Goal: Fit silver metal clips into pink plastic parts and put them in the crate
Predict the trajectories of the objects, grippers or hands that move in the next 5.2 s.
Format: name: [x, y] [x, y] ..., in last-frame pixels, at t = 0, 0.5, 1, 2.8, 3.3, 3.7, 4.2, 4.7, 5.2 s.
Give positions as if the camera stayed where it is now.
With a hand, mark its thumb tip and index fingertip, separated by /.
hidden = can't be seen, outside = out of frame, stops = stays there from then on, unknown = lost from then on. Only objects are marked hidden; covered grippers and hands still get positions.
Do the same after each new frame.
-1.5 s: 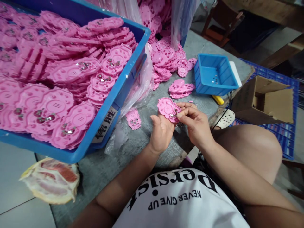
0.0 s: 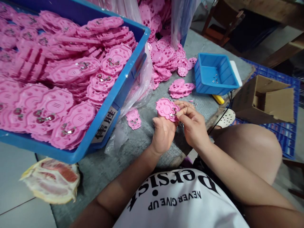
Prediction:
pink plastic part: [168, 109] [166, 109] [173, 114] hidden hidden hidden hidden hidden hidden
left hand: [153, 112]/[174, 101] [152, 110]/[174, 100] [183, 118]/[173, 106] outside unknown
right hand: [176, 114]/[179, 119] [175, 117]/[179, 115] [203, 113]/[209, 107] unknown

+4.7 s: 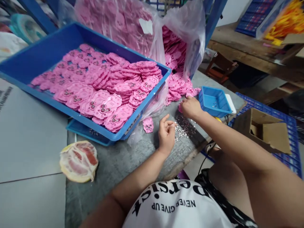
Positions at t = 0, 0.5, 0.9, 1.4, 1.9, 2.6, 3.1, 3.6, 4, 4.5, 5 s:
pink plastic part: [184, 106] [182, 105] [181, 104] [171, 124] [175, 126] [174, 127] [174, 127] [174, 128] [174, 125] stops
silver metal clip: hidden hidden hidden hidden hidden hidden hidden hidden [192, 124] [183, 130] [184, 127]
left hand: [174, 124]/[169, 116] [176, 124]/[172, 117] [177, 120]/[176, 117] [173, 117]/[170, 116] [174, 118]/[178, 124] [179, 121]/[179, 120] [181, 122]/[179, 121] [182, 122]/[180, 121] [184, 127]/[179, 120] [183, 128]/[180, 122] [185, 127]/[179, 120]
right hand: [181, 107]/[182, 107] [180, 105]/[180, 104] [188, 102]/[188, 107] [210, 119]/[208, 121] [200, 123]/[198, 123] [201, 119]/[202, 118] [198, 122]/[196, 122] [199, 122]/[198, 123] [190, 123]/[195, 123] [182, 130]/[185, 131] [185, 127]/[187, 131]

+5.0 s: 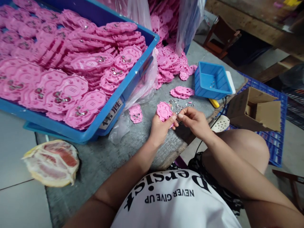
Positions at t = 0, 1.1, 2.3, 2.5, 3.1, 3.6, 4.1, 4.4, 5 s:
pink plastic part: [164, 112] [171, 114] [174, 120] [173, 121] [166, 113] [166, 114] [162, 112] stops
left hand: [179, 115]/[172, 107] [172, 110]/[175, 102] [187, 126]/[177, 115] [187, 126]/[178, 115] [174, 115]/[165, 102] [174, 118]/[165, 105] [162, 111]/[164, 107] [159, 108]/[163, 108] [159, 109]/[162, 108]
right hand: [178, 115]/[180, 119] [180, 114]/[183, 117] [179, 118]/[184, 122] [177, 118]/[182, 118] [207, 99]/[212, 98] [195, 112]/[193, 112] [192, 111]/[188, 111] stops

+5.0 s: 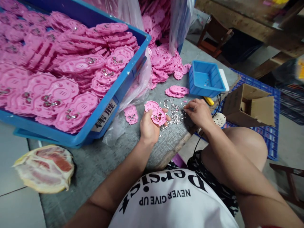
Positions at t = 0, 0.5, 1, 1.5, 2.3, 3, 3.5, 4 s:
pink plastic part: [155, 113] [157, 113] [157, 114] [158, 114] [158, 115] [164, 117] [166, 119] [169, 120]
silver metal clip: hidden hidden hidden hidden [183, 104] [180, 109] [171, 121] [171, 123]
left hand: [154, 109]/[157, 108] [155, 109]/[158, 108] [156, 109]/[159, 109] [156, 110]/[159, 109] [158, 110]/[160, 110] [163, 111]/[164, 111] [163, 109]/[167, 110] [165, 110]/[170, 112]
right hand: [185, 110]/[183, 110] [182, 111]/[180, 114] [186, 111]/[181, 111] [181, 109]/[179, 112] [182, 106]/[185, 109] [179, 111]/[184, 114] [171, 119]/[175, 126] [170, 121]/[176, 127]

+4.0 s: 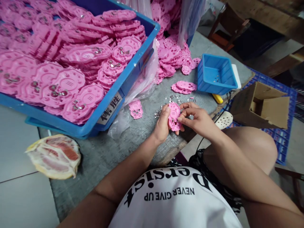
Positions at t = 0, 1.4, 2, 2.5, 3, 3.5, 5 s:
pink plastic part: [174, 117] [174, 116] [168, 110] [164, 107] [163, 107] [166, 108] [167, 108]
left hand: [171, 106]/[176, 108] [170, 104]/[177, 108] [178, 114]/[169, 105] [172, 109]/[166, 103] [171, 109]/[164, 104] [173, 111]/[168, 106] [181, 114]/[170, 107]
right hand: [176, 117]/[181, 123] [178, 117]/[181, 122] [200, 100]/[200, 99] [199, 109]/[196, 110] [196, 115]/[196, 113] [195, 109]/[194, 111] [179, 111]/[181, 116]

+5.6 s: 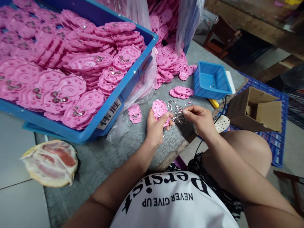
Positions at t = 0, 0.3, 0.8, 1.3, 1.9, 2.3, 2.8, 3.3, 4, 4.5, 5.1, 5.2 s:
pink plastic part: [161, 111] [152, 109] [140, 105] [137, 104] [144, 104] [155, 105] [160, 109] [163, 110] [166, 114] [167, 116] stops
silver metal clip: hidden hidden hidden hidden hidden [167, 110] [168, 112] [171, 113] [171, 116] stops
left hand: [172, 112]/[162, 110] [161, 109]/[153, 107] [149, 104]/[142, 101] [146, 104]/[138, 101] [150, 102]/[146, 101] [165, 111]/[157, 104] [166, 115]/[159, 108] [170, 115]/[161, 106] [166, 112]/[169, 104] stops
right hand: [181, 111]/[183, 113] [185, 108]/[186, 109] [188, 107]/[183, 106] [175, 111]/[173, 112] [165, 100]/[165, 102] [165, 110]/[172, 113] [165, 112]/[171, 117] [169, 112]/[174, 115] [170, 112]/[174, 117] [170, 115]/[173, 119] stops

